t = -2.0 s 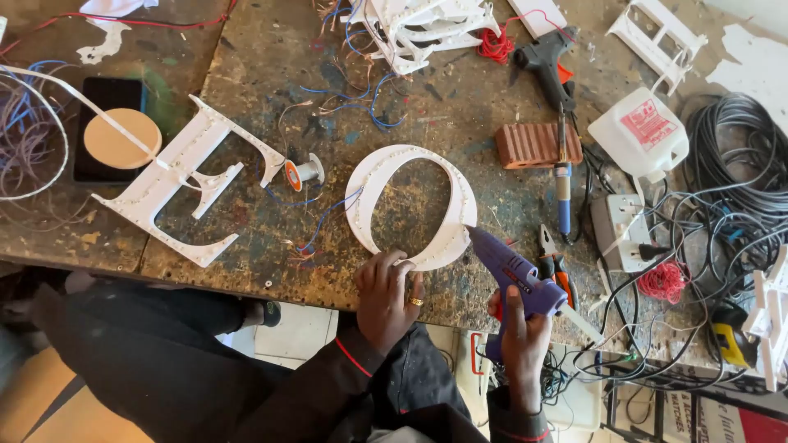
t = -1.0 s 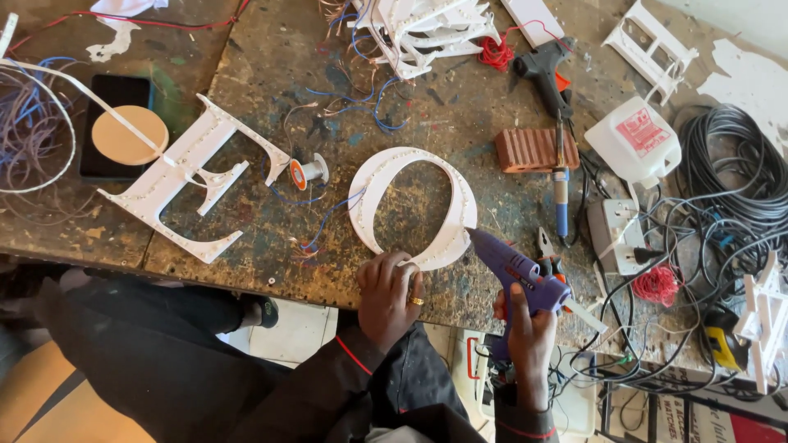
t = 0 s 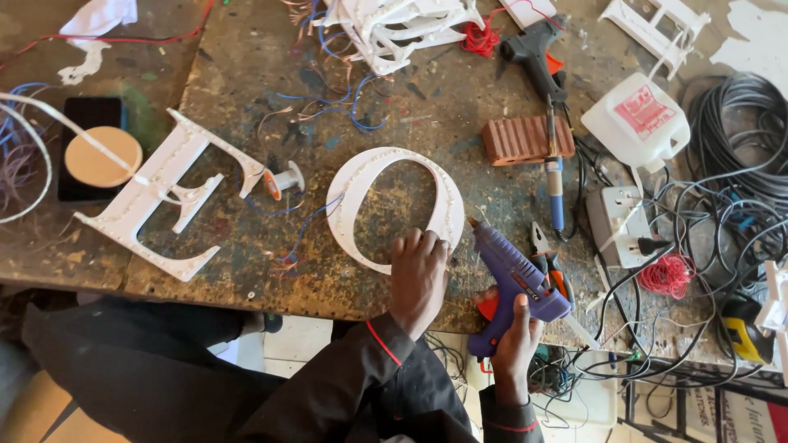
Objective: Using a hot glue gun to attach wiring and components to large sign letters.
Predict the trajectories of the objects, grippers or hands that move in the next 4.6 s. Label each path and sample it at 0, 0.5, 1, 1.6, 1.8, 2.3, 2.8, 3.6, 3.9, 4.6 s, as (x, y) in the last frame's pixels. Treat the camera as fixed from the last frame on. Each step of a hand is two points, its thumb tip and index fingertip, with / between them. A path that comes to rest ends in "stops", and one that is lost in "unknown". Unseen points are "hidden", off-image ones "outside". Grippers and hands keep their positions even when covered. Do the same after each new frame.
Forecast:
purple hot glue gun: (516, 278) (517, 276) (518, 275) (522, 274) (522, 275) (522, 269) (519, 265) stops
left hand: (443, 253)/(441, 255) (447, 251)/(441, 252) (450, 248)/(443, 258) (444, 243)/(438, 254) (434, 242)/(433, 241) (441, 245)/(441, 245) (451, 230)/(439, 241) (446, 233)/(449, 227) (445, 231)/(442, 228) (429, 228)/(433, 228)
right hand: (523, 296)/(503, 287) (524, 291)/(504, 281) (524, 291)/(497, 288) (531, 293)/(512, 292) (534, 293)/(515, 300) (527, 283)/(511, 276) (524, 280)/(499, 281) (525, 276)/(499, 273) (527, 275)/(492, 275) (528, 279)/(517, 275)

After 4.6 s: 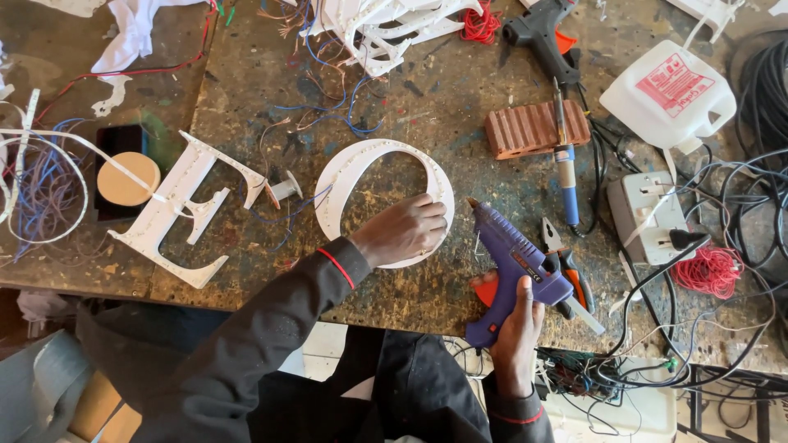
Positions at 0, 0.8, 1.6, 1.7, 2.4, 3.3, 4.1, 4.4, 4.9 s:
purple hot glue gun: (518, 261) (517, 261) (518, 260) (516, 261) (506, 282) (491, 286) (468, 229) stops
white sign letter O with wiring: (384, 203) (381, 203) (382, 202) (380, 202) (364, 210) (359, 207) (355, 210) stops
left hand: (430, 228)/(434, 228) (419, 227)/(436, 231) (413, 250)/(434, 235) (420, 260)/(430, 238) (361, 280)/(352, 255) (351, 270)/(326, 240) (343, 272)/(321, 241) (341, 270)/(320, 240) (335, 267)/(317, 239)
right hand: (530, 280)/(524, 275) (524, 282)/(523, 272) (527, 280)/(505, 268) (526, 277)/(500, 269) (505, 298)/(499, 287) (488, 299)/(484, 300) (465, 232)/(450, 255) (464, 238)/(451, 263) (467, 242)/(462, 249)

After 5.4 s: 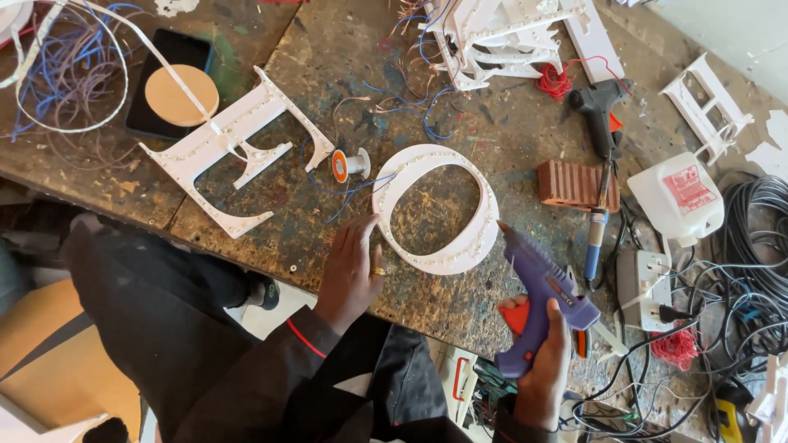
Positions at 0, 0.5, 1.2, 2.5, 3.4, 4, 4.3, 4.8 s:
purple hot glue gun: (543, 288) (552, 303) (541, 322) (547, 317) (513, 320) (510, 324) (528, 327) (558, 332)
white sign letter O with wiring: (435, 209) (447, 211) (471, 205) (474, 214) stops
left hand: (377, 249)/(378, 217) (390, 252)/(424, 225) (449, 262)/(458, 231) (462, 276)/(477, 246) (434, 260)/(437, 249) stops
right hand: (555, 302)/(537, 285) (550, 321)/(546, 302) (540, 334)/(519, 339) (554, 332)/(545, 315) (513, 337)/(499, 335) (510, 341)/(493, 343) (537, 344)/(524, 317) (569, 352)/(558, 325)

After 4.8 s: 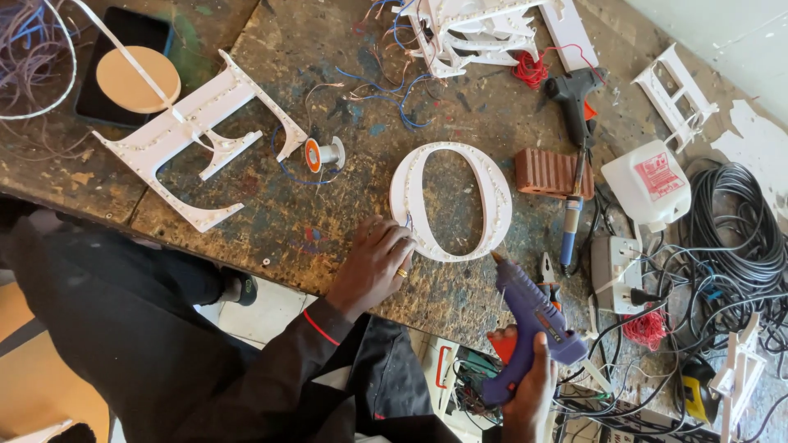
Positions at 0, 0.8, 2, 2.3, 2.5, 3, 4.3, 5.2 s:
purple hot glue gun: (532, 319) (498, 296) (474, 268) (461, 258) (458, 257) (458, 259) (466, 266) (465, 265)
left hand: (407, 255)/(412, 243) (371, 259)/(395, 236) (382, 258)/(397, 241) (385, 267)/(399, 242) stops
right hand: (542, 337)/(533, 311) (501, 313)/(493, 295) (473, 283)/(464, 276) (461, 272)/(444, 278) (460, 270)/(444, 277) (458, 273)/(444, 282) (466, 279)/(452, 286) (464, 279)/(453, 283)

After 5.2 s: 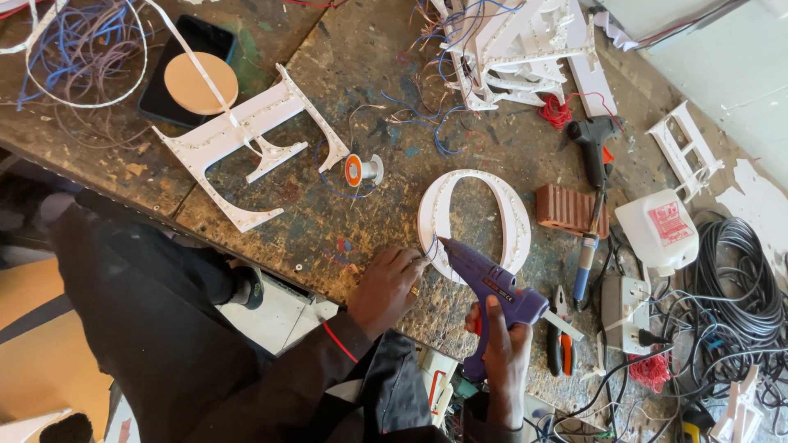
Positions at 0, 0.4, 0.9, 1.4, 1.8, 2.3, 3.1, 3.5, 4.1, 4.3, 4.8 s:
purple hot glue gun: (492, 287) (493, 290) (506, 290) (521, 314) (529, 318) (537, 333) (521, 311) (513, 299) (514, 304) (502, 312) (500, 310)
white sign letter O with wiring: (474, 228) (475, 228) (475, 228) (486, 228) (472, 228) (445, 193) (440, 202) stops
left hand: (410, 287)/(426, 262) (410, 288)/(427, 262) (419, 270)/(427, 259) (402, 219)/(449, 203) (400, 219)/(467, 223) (471, 251)/(475, 197) (439, 270)/(439, 235) (431, 264)/(434, 235) stops
right hand: (493, 300)/(478, 303) (493, 304)/(477, 306) (505, 304)/(491, 295) (535, 334)/(500, 326) (538, 341)/(502, 326) (530, 356)/(503, 343) (520, 319)/(510, 309) (512, 306)/(499, 304) (514, 313)/(504, 306) (502, 323)/(491, 322) (498, 318)/(487, 319)

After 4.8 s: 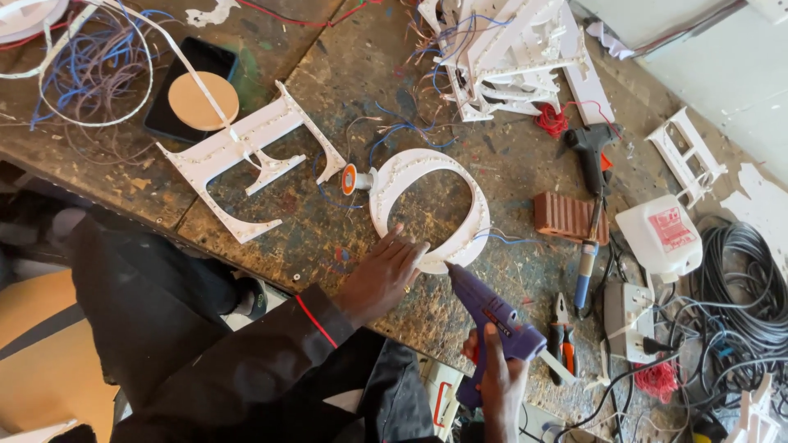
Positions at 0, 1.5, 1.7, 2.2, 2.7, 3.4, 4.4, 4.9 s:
purple hot glue gun: (492, 319) (484, 328) (465, 324) (464, 321) (508, 328) (529, 330) hidden hidden
white sign letter O with wiring: (428, 210) (441, 218) (439, 220) (437, 220) (435, 218) (439, 217) (299, 98) outside
left hand: (419, 270)/(426, 244) (384, 287)/(413, 238) (387, 284)/(415, 240) (382, 284)/(409, 234) (396, 288)/(414, 227) (384, 254)/(411, 251) (272, 163)/(264, 138) outside
right hand: (490, 327)/(480, 329) (482, 340)/(468, 332) (465, 332)/(449, 346) (462, 330)/(450, 338) (509, 340)/(505, 318) (533, 353)/(509, 333) unknown

